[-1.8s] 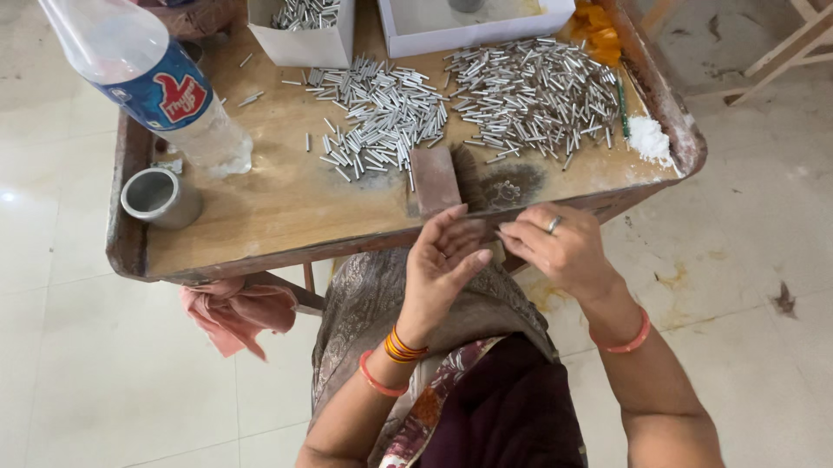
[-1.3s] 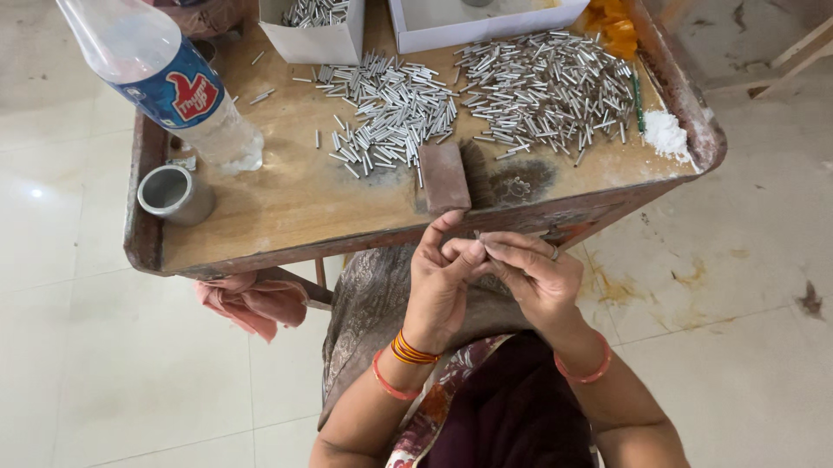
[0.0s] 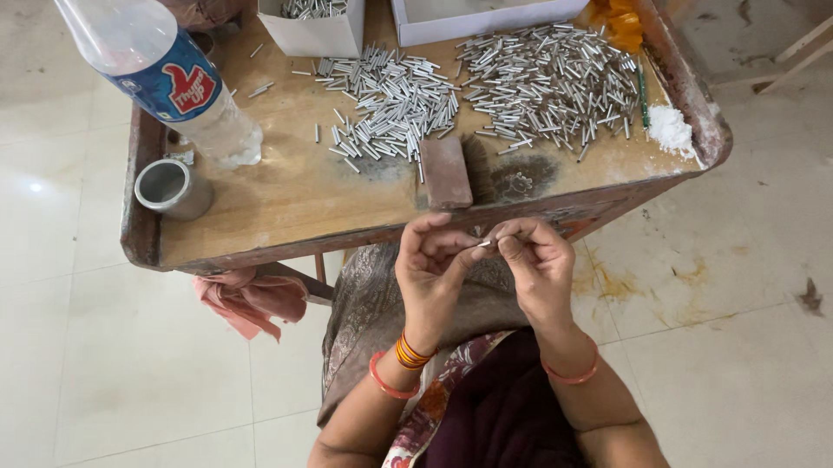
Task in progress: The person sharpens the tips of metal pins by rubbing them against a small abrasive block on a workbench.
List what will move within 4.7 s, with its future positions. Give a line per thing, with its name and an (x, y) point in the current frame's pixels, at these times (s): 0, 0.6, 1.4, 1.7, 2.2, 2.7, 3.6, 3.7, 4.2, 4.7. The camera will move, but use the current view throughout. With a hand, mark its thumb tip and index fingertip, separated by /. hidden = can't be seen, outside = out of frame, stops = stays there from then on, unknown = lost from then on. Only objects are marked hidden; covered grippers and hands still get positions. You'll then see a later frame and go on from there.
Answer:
small silver metal pin: (484, 243) (478, 246) (462, 251) (461, 252) hidden hidden hidden hidden (502, 233) (477, 241)
left hand: (477, 250)/(447, 218) (463, 248)/(424, 236) (457, 255)/(410, 232) (455, 253)/(410, 232) (484, 197)/(469, 133) (479, 188)/(479, 164) (489, 208)/(478, 158) (479, 209)/(468, 178) (491, 233)/(470, 193) (474, 239)/(462, 212)
right hand: (503, 239)/(502, 237) (489, 245)/(492, 236) (475, 256)/(471, 246) (470, 257)/(469, 247) (535, 161)/(520, 124) (491, 183)/(487, 173) (520, 207)/(523, 185) (516, 212)/(519, 186) (503, 246)/(510, 239) (488, 246)/(490, 239)

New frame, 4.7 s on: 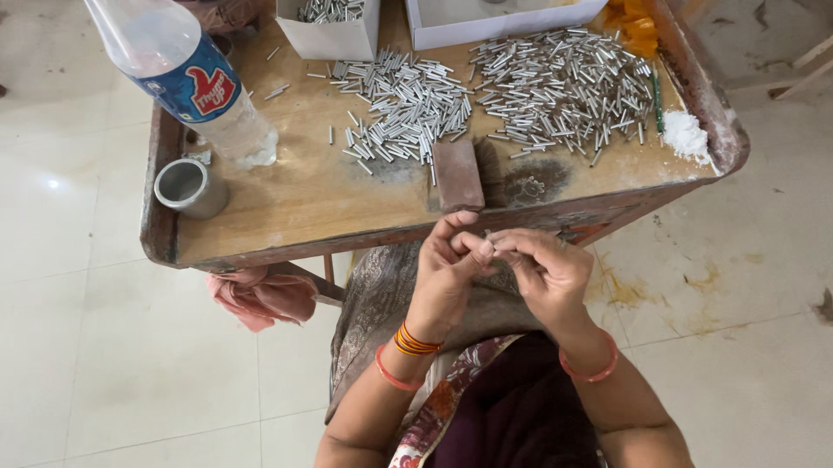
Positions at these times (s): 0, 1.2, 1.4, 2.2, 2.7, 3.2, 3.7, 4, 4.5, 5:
small silver metal pin: hidden (495, 246) (495, 245) (482, 248) (477, 252) hidden hidden hidden hidden hidden
left hand: (488, 241)/(476, 214) (488, 251)/(460, 218) (488, 250)/(446, 220) (471, 249)/(430, 230) (467, 251)/(426, 229) (484, 217)/(450, 182) (477, 195)/(476, 169) (496, 192)/(493, 168) (497, 190)/(491, 180) (481, 226)/(464, 201)
right hand: (502, 248)/(505, 242) (512, 241)/(508, 238) (506, 242)/(507, 239) (492, 254)/(489, 238) (485, 256)/(484, 244) (532, 171)/(557, 131) (510, 193)/(510, 181) (500, 191)/(498, 179) (519, 181)/(525, 173) (530, 206)/(533, 193)

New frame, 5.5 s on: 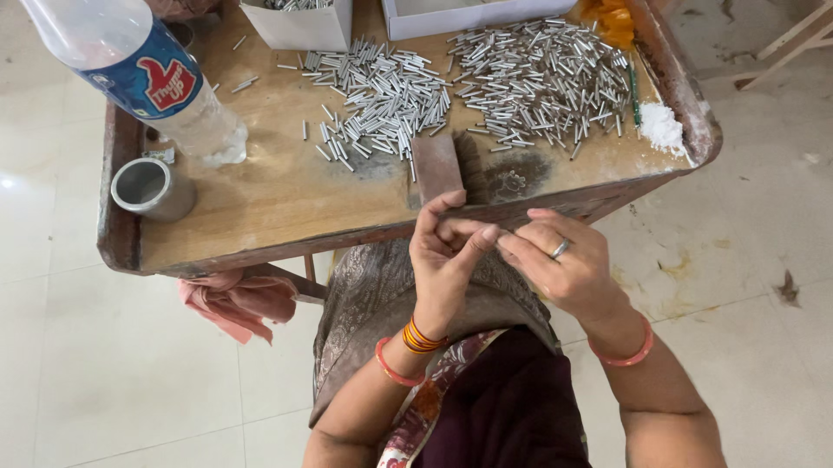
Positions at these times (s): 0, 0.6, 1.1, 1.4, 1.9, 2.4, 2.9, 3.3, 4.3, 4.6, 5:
small silver metal pin: hidden hidden hidden (480, 233) (477, 240) (458, 242) (455, 251) (456, 253) hidden hidden hidden
left hand: (487, 235)/(460, 196) (389, 207)/(396, 191) (407, 184)/(409, 178) (472, 241)/(449, 207) (465, 242)/(422, 224) (444, 243)/(403, 224) (449, 253)/(404, 224) (448, 254)/(399, 230) (469, 224)/(451, 178) (488, 202)/(479, 148) (478, 190)/(480, 168)
right hand: (502, 245)/(507, 238) (515, 191)/(510, 194) (502, 201)/(502, 195) (497, 228)/(494, 225) (487, 240)/(493, 230) (463, 255)/(463, 236) (464, 257)/(462, 245) (467, 259)/(466, 246) (505, 202)/(523, 155) (548, 189)/(542, 142) (505, 190)/(504, 176)

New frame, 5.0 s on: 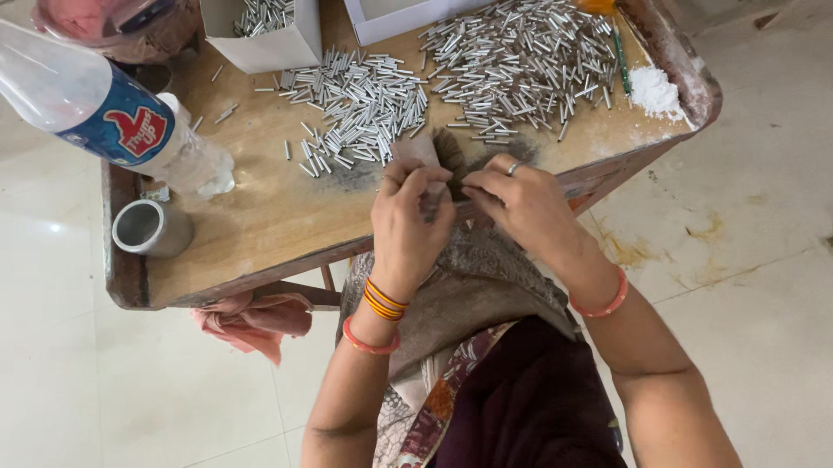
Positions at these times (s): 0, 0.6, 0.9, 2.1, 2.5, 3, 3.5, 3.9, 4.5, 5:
small silver metal pin: hidden hidden hidden hidden hidden hidden (419, 226) (443, 254) (439, 259) (424, 263)
left hand: (444, 198)/(442, 176) (453, 193)/(447, 183) (454, 205)/(440, 169) (440, 248)/(428, 220) (351, 187)/(346, 169) (384, 177)/(373, 173) (406, 233)/(403, 225) (437, 262)/(395, 232) (429, 258)/(385, 247) (421, 262)/(375, 245)
right hand: (472, 194)/(469, 180) (462, 199)/(462, 181) (492, 193)/(495, 181) (457, 256)/(454, 246) (490, 184)/(488, 182) (482, 180)/(483, 178) (472, 225)/(469, 222) (461, 250)/(460, 246) (445, 260)/(443, 249) (436, 271)/(431, 255)

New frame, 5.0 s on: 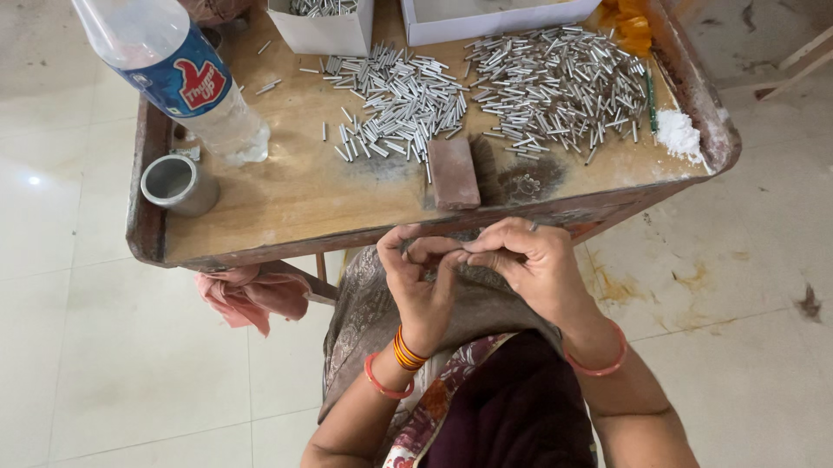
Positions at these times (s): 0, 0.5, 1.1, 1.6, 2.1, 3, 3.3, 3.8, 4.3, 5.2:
small silver metal pin: (463, 251) (469, 253) (463, 256) (338, 296) (231, 330) hidden hidden hidden hidden hidden
left hand: (458, 251)/(417, 228) (458, 253)/(415, 229) (455, 251)/(425, 235) (427, 188)/(416, 140) (230, 331)/(216, 306) (502, 210)/(512, 120) (501, 202)/(504, 110) (496, 196)/(496, 102) (461, 171)/(467, 145) (486, 188)/(477, 151)
right hand: (474, 260)/(474, 243) (482, 261)/(476, 235) (479, 261)/(474, 249) (511, 175)/(525, 144) (510, 212)/(518, 160) (533, 166)/(533, 154) (530, 138)/(520, 117) (540, 129)/(517, 97) (498, 180)/(497, 166) (528, 184)/(532, 174)

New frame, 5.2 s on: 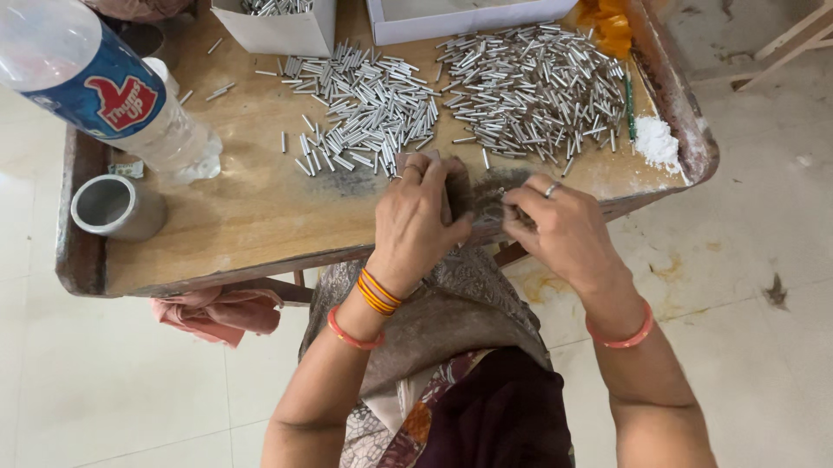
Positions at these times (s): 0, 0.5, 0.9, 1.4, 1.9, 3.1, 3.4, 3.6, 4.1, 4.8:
small silver metal pin: hidden hidden hidden hidden hidden hidden hidden (463, 262) (467, 275) (447, 278)
left hand: (461, 215)/(449, 177) (449, 255)/(438, 227) (471, 253)/(441, 215) (401, 224)/(397, 199) (444, 128)/(442, 105) (378, 209)/(371, 204) (395, 225)/(393, 219) (457, 269)/(450, 248) (460, 281)/(412, 244) (438, 278)/(392, 257)
right hand: (506, 209)/(509, 200) (491, 236)/(496, 226) (478, 276)/(486, 259) (508, 223)/(507, 221) (522, 199)/(524, 198) (515, 195)/(519, 195) (514, 210)/(515, 206) (488, 262)/(485, 257) (481, 272)/(479, 267) (454, 283)/(453, 270)

